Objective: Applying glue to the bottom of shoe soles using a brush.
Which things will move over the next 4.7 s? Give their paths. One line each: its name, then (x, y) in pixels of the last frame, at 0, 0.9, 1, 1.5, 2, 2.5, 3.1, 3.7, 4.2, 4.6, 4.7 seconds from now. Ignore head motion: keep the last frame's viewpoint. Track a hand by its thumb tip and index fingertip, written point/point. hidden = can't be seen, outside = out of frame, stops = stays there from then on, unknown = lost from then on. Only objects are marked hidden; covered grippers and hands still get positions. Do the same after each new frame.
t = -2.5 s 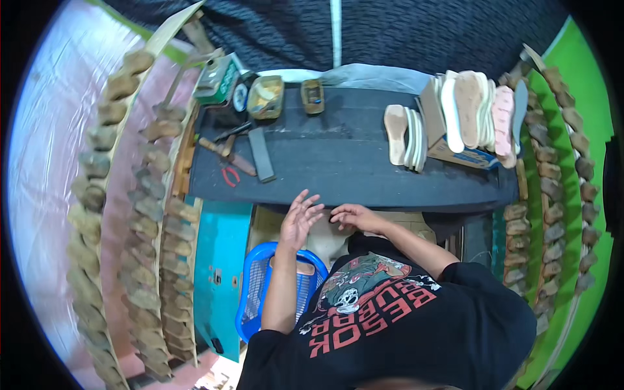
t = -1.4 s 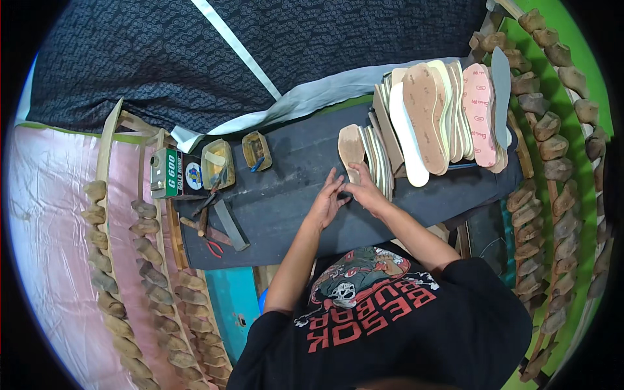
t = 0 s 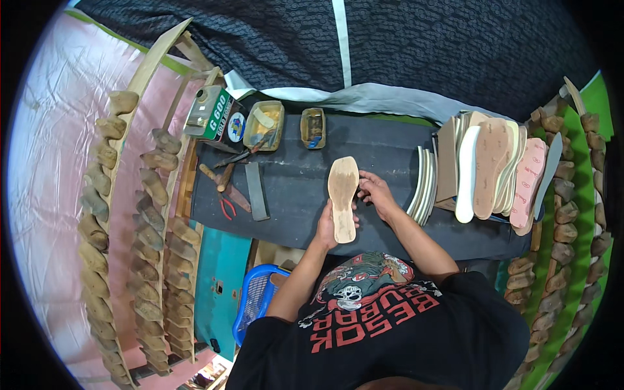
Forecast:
tan shoe sole: (342, 198) (315, 200) (314, 197) (316, 196) (323, 194) (333, 198) (349, 201) (357, 205) stops
blue-handled glue brush: (314, 141) (328, 135) (333, 132) (337, 132) (339, 130) (360, 146) (380, 175) (411, 159) (421, 166) (409, 170) (405, 178)
left hand: (329, 200)/(351, 201) (303, 204)/(325, 201) (302, 200)/(325, 198) (303, 201)/(325, 198) (309, 198)/(332, 195) (317, 201)/(342, 203) (333, 202)/(357, 210) (339, 206)/(364, 214) stops
right hand: (361, 183)/(360, 172) (324, 140)/(325, 136) (332, 132)/(330, 131) (338, 131)/(336, 131) (342, 129)/(338, 130) (360, 150)/(360, 147) (381, 179)/(380, 173) (401, 169)/(403, 165) (407, 171)/(411, 167) (401, 173)/(406, 170) (395, 184)/(399, 179)

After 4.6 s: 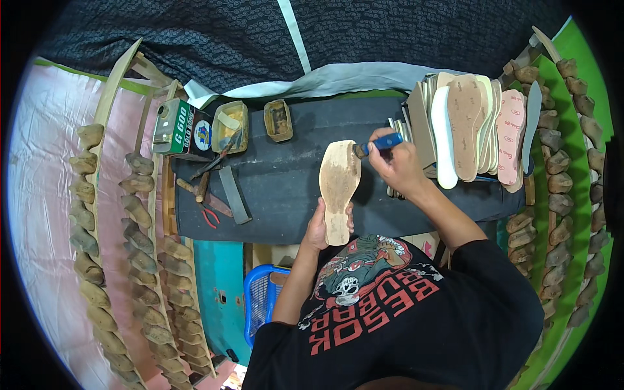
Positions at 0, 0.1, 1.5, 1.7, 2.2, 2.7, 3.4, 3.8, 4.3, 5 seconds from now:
tan shoe sole: (338, 191) (337, 190) (334, 185) (335, 183) (337, 186) (332, 190) (310, 195) (295, 192) (294, 194) (317, 188)
blue-handled glue brush: (377, 144) (374, 154) (373, 166) (374, 151) (369, 139) (349, 159) (297, 116) (291, 117) (291, 117) (324, 134)
left hand: (319, 197)/(348, 197) (317, 196)/(347, 196) (315, 192)/(346, 191) (315, 191)/(348, 191) (315, 192)/(348, 193) (312, 197)/(342, 199) (297, 203)/(318, 198) (284, 199)/(303, 193) (282, 200)/(303, 196) (300, 196)/(325, 194)
right hand: (372, 149)/(377, 145) (367, 161)/(370, 155) (366, 166)/(368, 159) (368, 159)/(370, 151) (364, 148)/(366, 139) (347, 165)/(343, 157) (295, 119)/(295, 114) (289, 121)/(290, 116) (289, 119)/(290, 115) (322, 141)/(322, 138)

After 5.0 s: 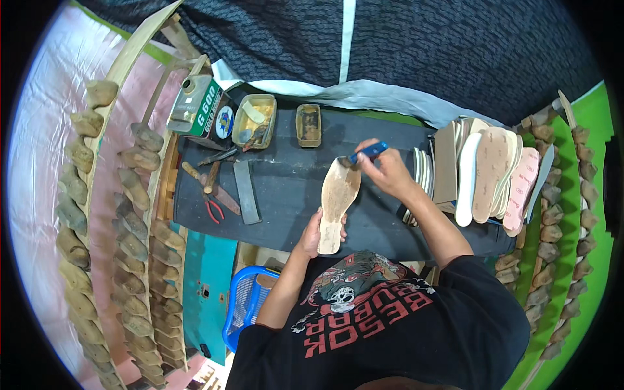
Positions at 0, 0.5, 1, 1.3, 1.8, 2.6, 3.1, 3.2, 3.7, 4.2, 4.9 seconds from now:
tan shoe sole: (336, 203) (354, 209) (358, 212) (357, 214) (356, 218) (357, 218) (356, 214) (357, 216) (359, 215) (360, 216) (360, 221)
blue-handled glue brush: (364, 154) (381, 181) (391, 181) (394, 185) (399, 189) (398, 191) (393, 199) (400, 184) (404, 189) (409, 175) (402, 172)
left hand: (319, 208)/(343, 210) (338, 214)/(360, 221) (342, 217)/(361, 226) (344, 219)/(361, 228) (340, 223)/(360, 230) (341, 224)/(361, 231) (340, 221)/(361, 226) (341, 222)/(362, 227) (342, 221)/(362, 228) (345, 223)/(364, 228) (342, 226)/(362, 230)
right hand: (361, 161)/(360, 157) (378, 189)/(377, 180) (388, 186)/(387, 177) (393, 187)/(393, 179) (391, 198)/(392, 190) (389, 195)/(396, 188) (387, 197)/(392, 192) (392, 188)/(396, 183) (398, 188)/(402, 181) (401, 176)/(405, 173) (398, 170)/(400, 171)

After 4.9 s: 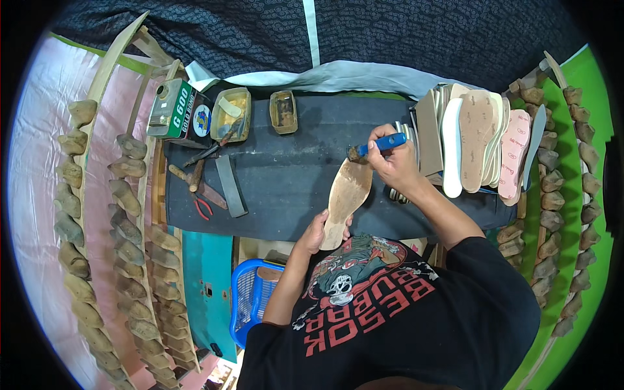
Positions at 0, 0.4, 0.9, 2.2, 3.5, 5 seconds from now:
tan shoe sole: (344, 202) (339, 201) (340, 199) (337, 195) (286, 191) (325, 144)
blue-handled glue brush: (377, 145) (358, 173) (364, 158) (361, 155) (301, 109) (374, 169)
left hand: (326, 209)/(349, 211) (324, 208)/(347, 213) (325, 205)/(346, 213) (317, 201)/(344, 206) (273, 204)/(294, 193) (301, 155)/(330, 143)
right hand: (372, 144)/(375, 145) (353, 172)/(356, 167) (354, 162)/(357, 159) (354, 166)/(356, 157) (300, 110)/(299, 109) (367, 179)/(368, 169)

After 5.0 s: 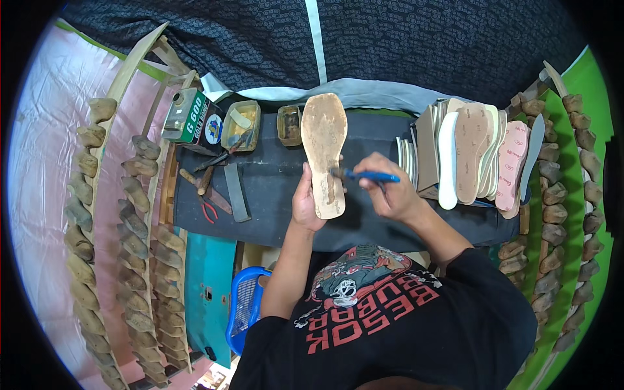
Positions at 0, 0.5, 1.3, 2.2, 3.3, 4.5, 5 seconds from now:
tan shoe sole: (325, 154) (331, 154) (339, 169) (337, 171) (343, 173) (345, 170) (329, 170)
blue-handled glue brush: (366, 175) (376, 204) (375, 194) (356, 207) (367, 160) (372, 172) (361, 179)
left hand: (302, 163)/(330, 153) (312, 163)/(339, 152) (315, 174)/(342, 166) (319, 178)/(342, 173) (325, 177)/(345, 172) (323, 175)/(346, 172) (306, 173)/(333, 169)
right hand: (359, 186)/(360, 175) (370, 209)/(374, 199) (369, 206)/(372, 194) (350, 207)/(353, 199) (358, 163)/(362, 159) (362, 173)/(365, 170) (352, 185)/(355, 178)

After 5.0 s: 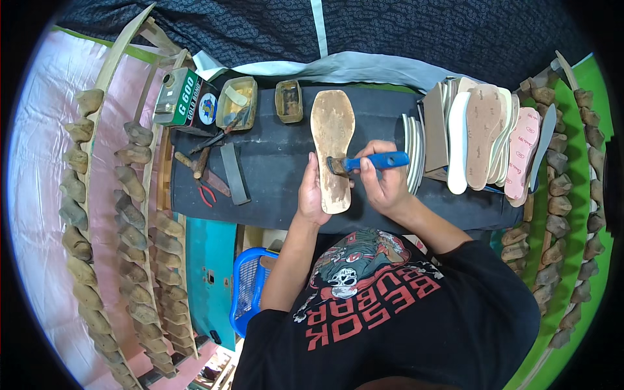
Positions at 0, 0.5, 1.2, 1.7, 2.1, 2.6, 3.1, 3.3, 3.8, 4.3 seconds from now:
tan shoe sole: (332, 150) (318, 155) (286, 178) (275, 177) (271, 158) (282, 130) (310, 129) (309, 129) (316, 122) (310, 122)
blue-handled glue brush: (369, 162) (336, 186) (302, 107) (305, 105) (324, 107) (323, 182) (353, 161) (350, 176) (358, 164) (362, 162)
left hand: (308, 154)/(336, 148) (297, 161)/(321, 155) (272, 187)/(287, 177) (260, 185)/(276, 175) (259, 163)/(275, 153) (263, 138)/(287, 126) (289, 137)/(315, 126) (289, 135)/(314, 123) (297, 132)/(316, 118) (291, 130)/(304, 113)
right hand: (359, 168)/(361, 160) (331, 189)/(331, 175) (301, 111)/(300, 102) (303, 110)/(302, 101) (323, 107)/(324, 102) (316, 184)/(317, 174) (341, 168)/(346, 159) (342, 176)/(346, 168) (344, 168)/(350, 161) (352, 166)/(359, 158)

